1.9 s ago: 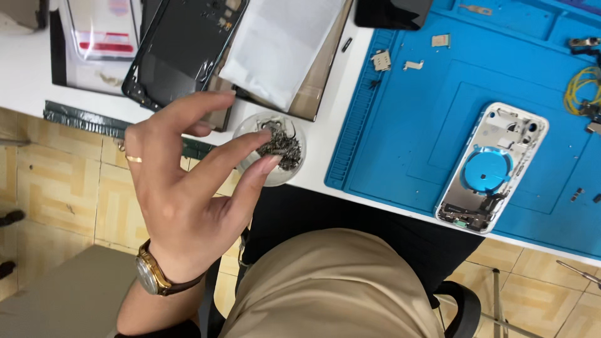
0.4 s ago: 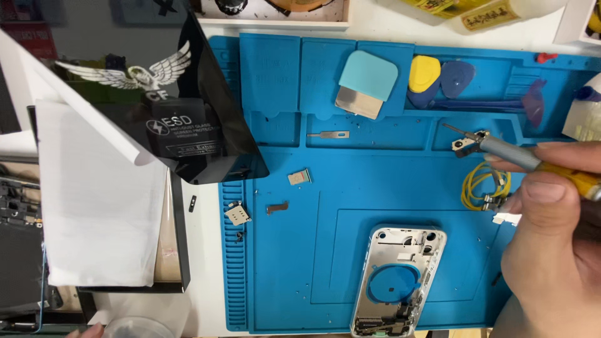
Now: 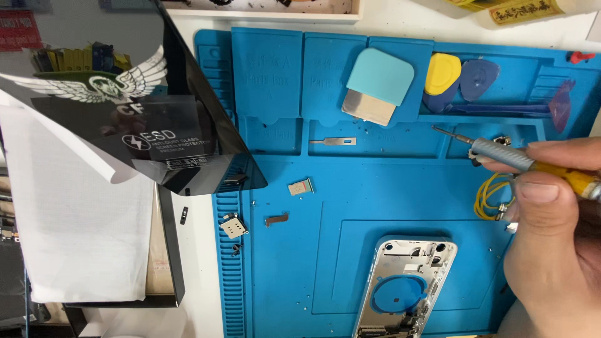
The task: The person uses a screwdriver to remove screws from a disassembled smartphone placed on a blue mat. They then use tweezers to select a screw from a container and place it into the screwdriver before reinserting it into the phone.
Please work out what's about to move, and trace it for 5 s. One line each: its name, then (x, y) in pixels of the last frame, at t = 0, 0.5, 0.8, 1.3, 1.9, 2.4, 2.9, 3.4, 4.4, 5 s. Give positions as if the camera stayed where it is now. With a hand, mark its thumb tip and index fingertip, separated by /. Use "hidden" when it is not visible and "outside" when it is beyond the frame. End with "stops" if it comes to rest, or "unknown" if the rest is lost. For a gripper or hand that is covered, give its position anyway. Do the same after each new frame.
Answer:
grey and yellow precision screwdriver: (532, 165) (566, 170) outside outside outside outside outside outside outside outside
right hand: (529, 174)/(532, 150) (578, 194)/(536, 230) outside/(568, 228) outside outside outside outside outside outside outside

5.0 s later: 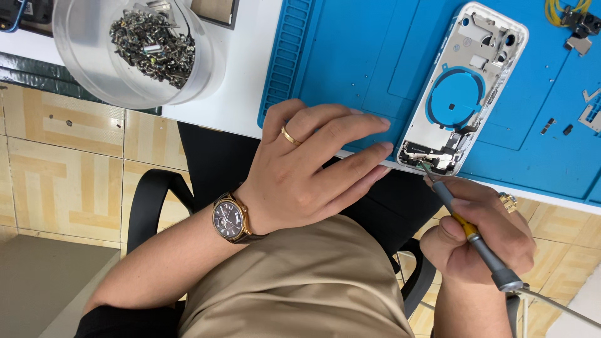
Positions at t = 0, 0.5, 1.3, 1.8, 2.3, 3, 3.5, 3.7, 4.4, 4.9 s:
grey and yellow precision screwdriver: (465, 225) (466, 227) (464, 226) (477, 201) (456, 190) (455, 186) (468, 194) (467, 193) (442, 186) (466, 186)
left hand: (386, 162)/(381, 158) (385, 163)/(381, 157) (386, 165)/(384, 158) (401, 170)/(404, 146) (408, 147)/(403, 159) (396, 171)/(403, 157) (395, 173)/(403, 153) (399, 156)/(407, 151) (397, 152)/(402, 154) (397, 171)/(406, 151)
right hand: (453, 222)/(455, 208) (457, 222)/(456, 209) (450, 221)/(456, 209) (451, 205)/(471, 179) (442, 202)/(459, 192) (435, 192)/(454, 179) (442, 207)/(445, 192) (445, 202)/(453, 195) (442, 208)/(445, 190) (432, 188)/(493, 211)

